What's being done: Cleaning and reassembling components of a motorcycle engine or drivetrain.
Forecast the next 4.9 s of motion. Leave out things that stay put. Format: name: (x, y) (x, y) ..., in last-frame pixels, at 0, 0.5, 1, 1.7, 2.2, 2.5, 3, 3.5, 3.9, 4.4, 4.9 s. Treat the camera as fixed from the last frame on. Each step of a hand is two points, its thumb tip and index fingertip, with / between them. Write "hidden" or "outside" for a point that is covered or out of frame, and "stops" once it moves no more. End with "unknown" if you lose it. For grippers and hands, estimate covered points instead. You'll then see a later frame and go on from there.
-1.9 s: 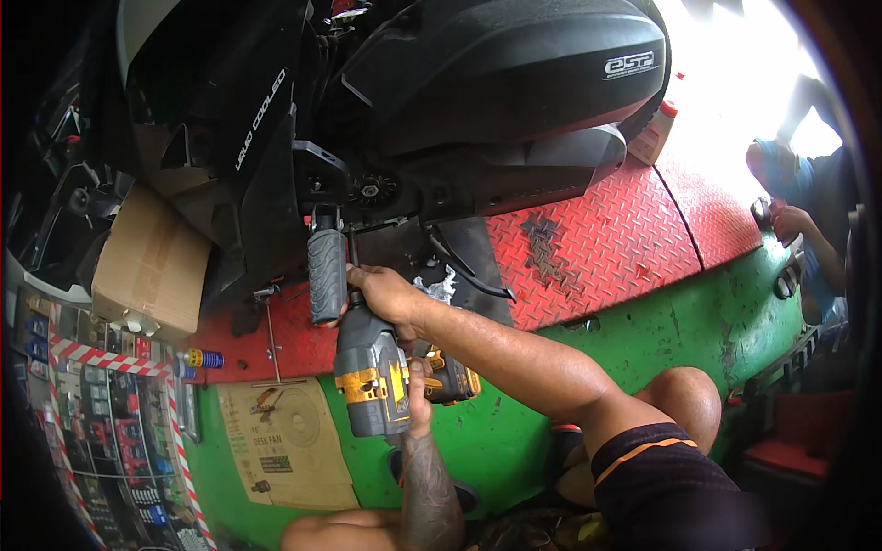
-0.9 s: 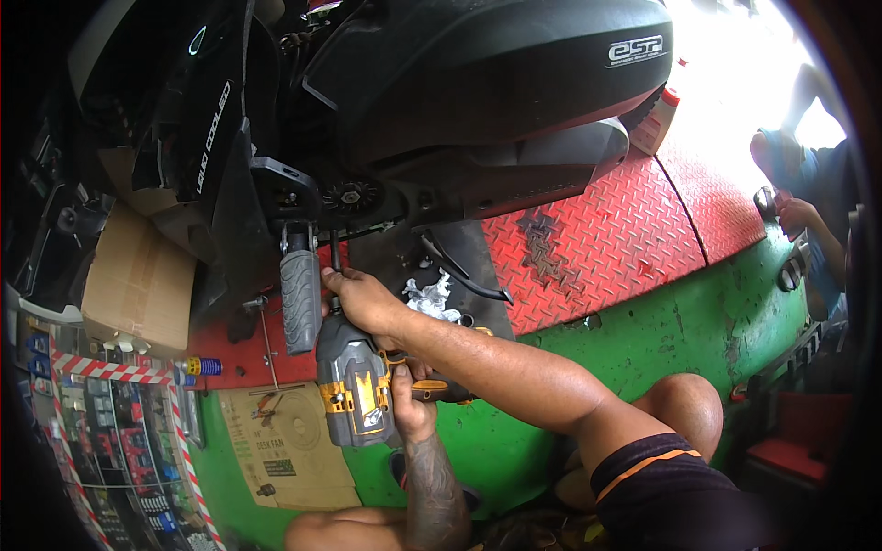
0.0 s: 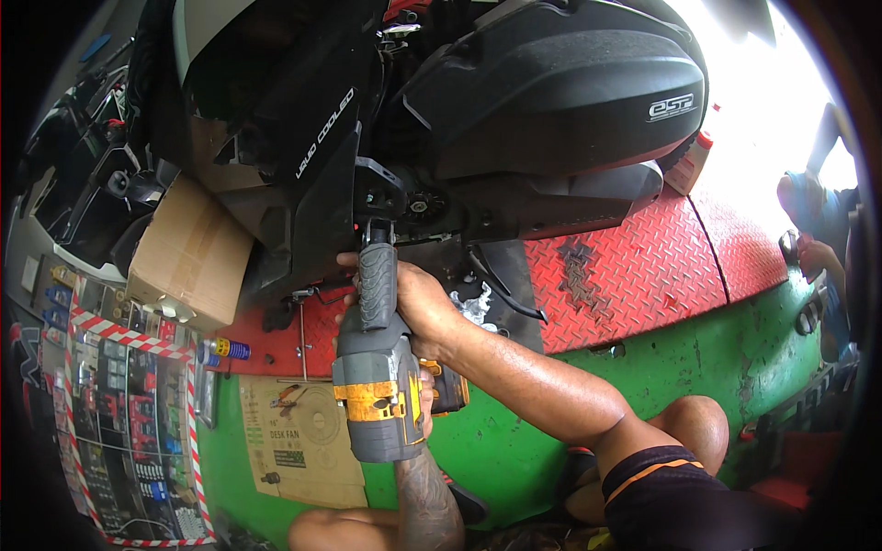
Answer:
yellow and grey cordless impact wrench: (378, 388) (365, 378) (361, 375) (364, 375) (364, 369) (361, 371) (393, 421) (451, 442) (441, 442) (445, 434) (445, 434)
left hand: (411, 374)/(407, 367) (414, 366)/(404, 357) (407, 374)/(413, 365) (389, 364)/(363, 343) (389, 357)/(358, 335) (409, 363)/(378, 333) (435, 401)/(439, 398) (466, 434)/(456, 422) (317, 408)/(304, 409) (299, 305)/(273, 304) (298, 323)/(275, 298)
right hand: (371, 265)/(345, 259) (358, 263)/(356, 259) (363, 269)/(359, 264) (400, 250)/(357, 264) (400, 246)/(355, 262) (397, 244)/(356, 258) (388, 298)/(373, 316) (419, 377)/(423, 390) (430, 371)/(440, 383) (488, 339)/(497, 353) (461, 331)/(471, 345)

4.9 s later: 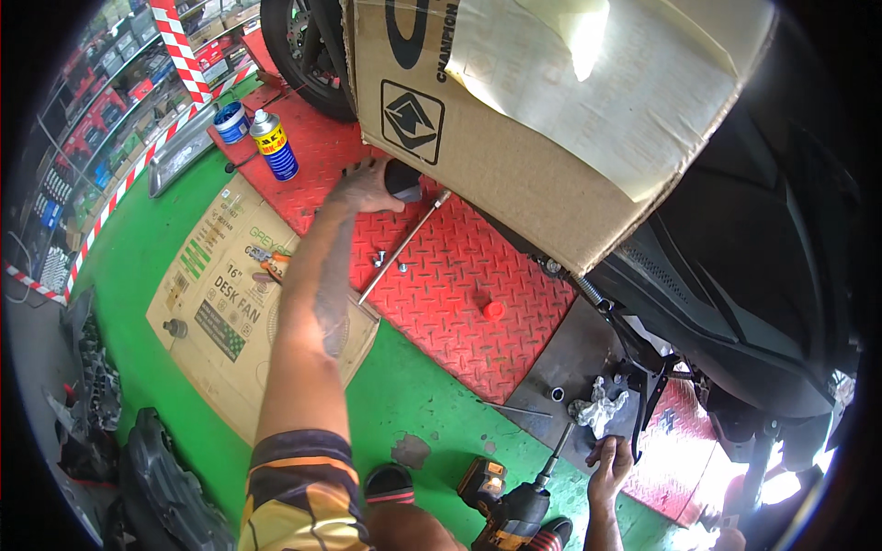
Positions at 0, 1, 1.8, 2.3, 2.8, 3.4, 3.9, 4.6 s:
black plastic engine cover: (401, 180) (400, 231) (465, 454) (484, 512) outside outside (675, 529) (623, 534)
crumpled white rag: (599, 409) (599, 409) (599, 409) (658, 478) outside outside outside outside
left hand: (395, 211)/(393, 156) (385, 249)/(380, 202) (595, 470)/(607, 459) (628, 494)/(665, 456) outside outside/(710, 530) outside/(630, 549) outside/(551, 514)
right hand: (612, 439)/(598, 448) (414, 237)/(440, 230) (479, 461)/(471, 440) (534, 466)/(507, 447) (659, 538)/(585, 508) (668, 524)/(634, 534) (683, 509)/(658, 507) (661, 507)/(625, 486)

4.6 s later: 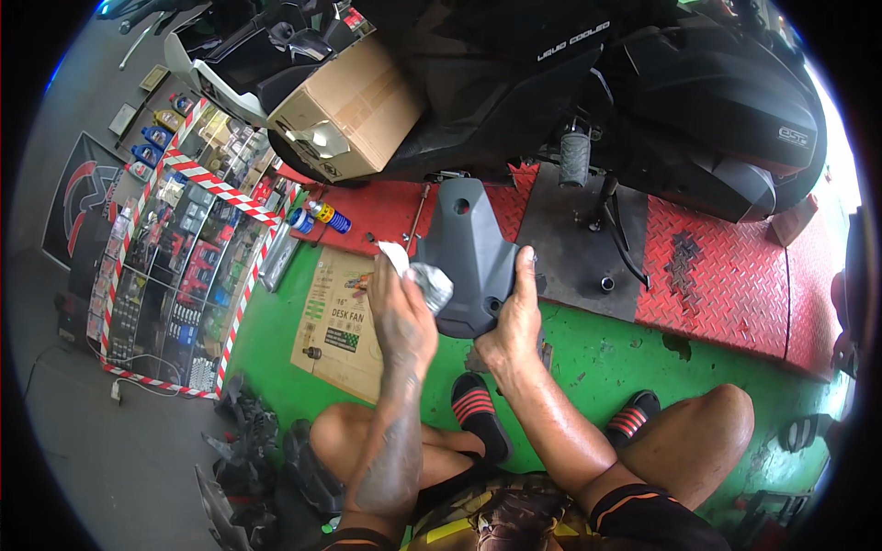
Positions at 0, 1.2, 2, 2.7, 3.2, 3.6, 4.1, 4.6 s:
black plastic engine cover: (466, 259) (454, 282) (467, 262) (460, 348) (458, 334) (469, 316) (452, 312) (451, 282)
crumpled white rag: (419, 280) (421, 281) (437, 290) (488, 266) (453, 250) (441, 308) (411, 310) (395, 301)
left hand: (412, 272)/(396, 246) (401, 269)/(404, 240) (436, 305)/(421, 262) (472, 281)/(482, 230) (446, 275)/(452, 237) (420, 322)/(439, 275) (404, 298)/(402, 282) (413, 313)/(404, 291)
right hand: (533, 249)/(488, 245) (434, 321)/(452, 246) (499, 268)/(499, 242) (537, 251)/(467, 246) (496, 260)/(462, 268) (464, 266)/(458, 274) (466, 273)/(460, 271) (454, 296)/(461, 258)

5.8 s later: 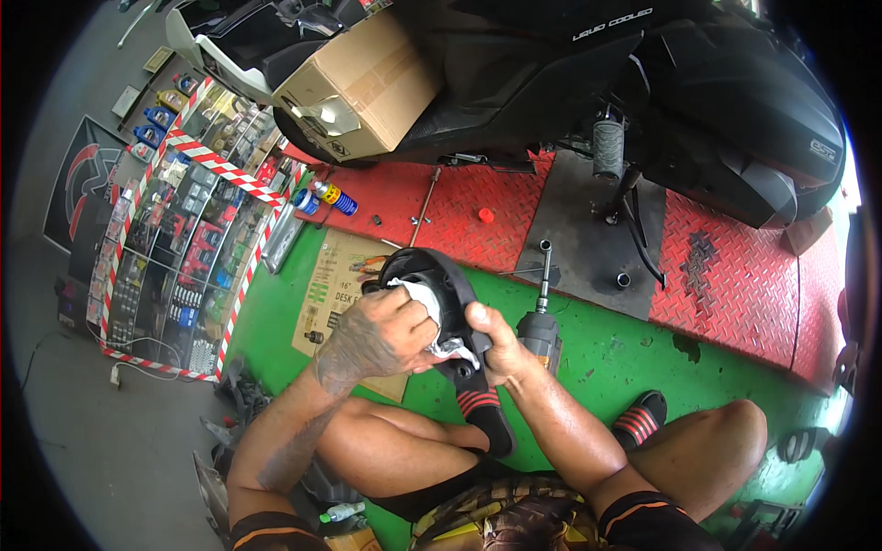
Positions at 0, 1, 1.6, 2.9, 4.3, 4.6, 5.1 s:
black plastic engine cover: (441, 300) (481, 275) (466, 295) (485, 275) (469, 279) (468, 297) (468, 287)
crumpled white rag: (425, 310) (365, 280) (435, 253) (391, 266) (345, 265) (428, 284) (365, 239)
left hand: (429, 351)/(414, 333) (360, 283)/(382, 251) (380, 272)/(401, 235) (372, 286)/(381, 242) (355, 271)/(367, 213) (397, 267)/(417, 233) (366, 250)/(349, 210)
right hand: (474, 304)/(419, 300) (550, 249)/(465, 243) (521, 265)/(449, 258) (553, 291)/(469, 240) (547, 290)/(459, 248) (497, 331)/(446, 268) (545, 278)/(454, 261)

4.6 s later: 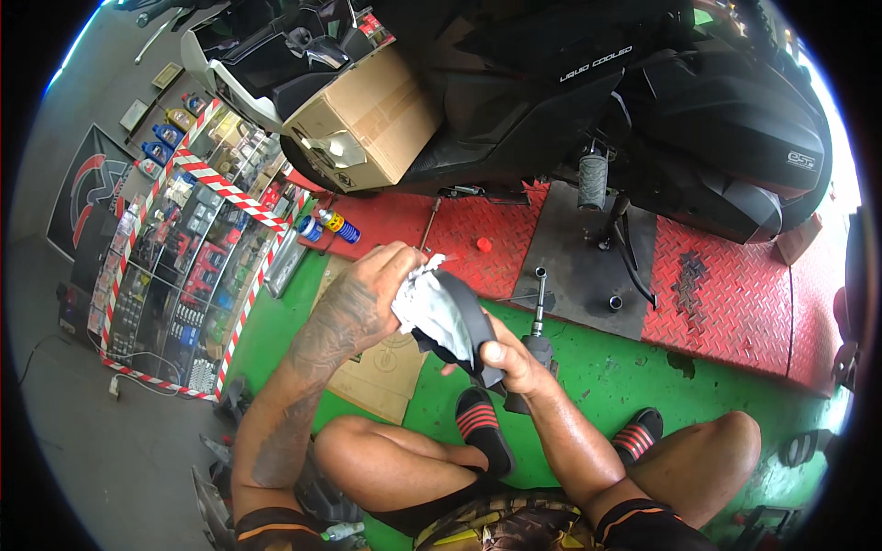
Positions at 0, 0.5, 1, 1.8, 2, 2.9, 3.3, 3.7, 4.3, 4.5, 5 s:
black plastic engine cover: (466, 320) (466, 311) (469, 303) (463, 303) (466, 303) (504, 282) (488, 285) (500, 285) (504, 286) (482, 298) (513, 302)
crumpled white rag: (430, 309) (372, 267) (398, 316) (434, 329) (454, 349) (519, 347) (524, 319) (488, 364) (469, 318) (491, 340) (534, 272)
left hand: (402, 293)/(420, 262) (373, 277)/(359, 240) (392, 308)/(374, 282) (427, 342)/(429, 292) (435, 349)/(452, 317) (506, 370)/(510, 336) (519, 362)/(518, 326) (458, 380)/(475, 352) (447, 348)/(452, 324) (476, 372)/(489, 354) (503, 277)/(530, 244)
right hand: (492, 349)/(446, 294) (536, 301)/(453, 287) (522, 315)/(456, 291) (496, 325)/(460, 285) (504, 327)/(464, 280) (571, 306)/(500, 272) (555, 301)/(489, 282) (557, 273)/(493, 261) (555, 270)/(491, 260) (521, 275)/(477, 285) (536, 263)/(494, 283)

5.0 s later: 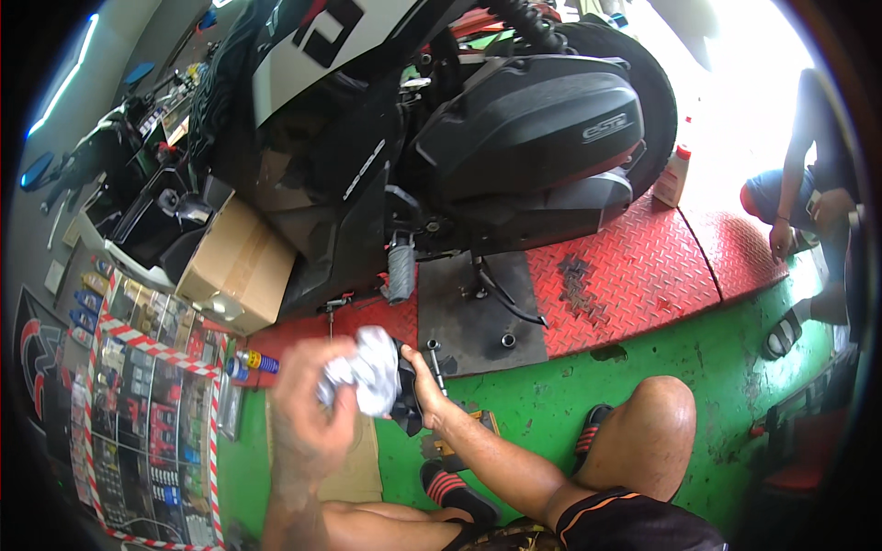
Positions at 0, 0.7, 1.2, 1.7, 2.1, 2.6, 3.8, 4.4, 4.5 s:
black plastic engine cover: (402, 386) hidden hidden (397, 407) (398, 424) (381, 414) hidden (414, 389) (422, 379)
crumpled white rag: (365, 373) (637, 77) (458, 101) (430, 76) (442, 70) (625, 66) (563, 92) (497, 85) (459, 103)
left hand: (345, 385)/(350, 356) (644, 141)/(643, 97) (516, 120)/(454, 101) (462, 58)/(440, 90) (471, 73)/(458, 81) (606, 95)/(637, 93) (538, 109)/(567, 86) (481, 107)/(509, 82) (453, 130)/(474, 100)
right hand: (407, 346)/(381, 375) (384, 360)/(356, 386) (393, 352)/(365, 383) (388, 356)/(364, 389) (380, 362)/(351, 387) (374, 359)/(347, 384) (413, 344)/(403, 386) (415, 349)/(396, 387) (433, 340)/(405, 371)

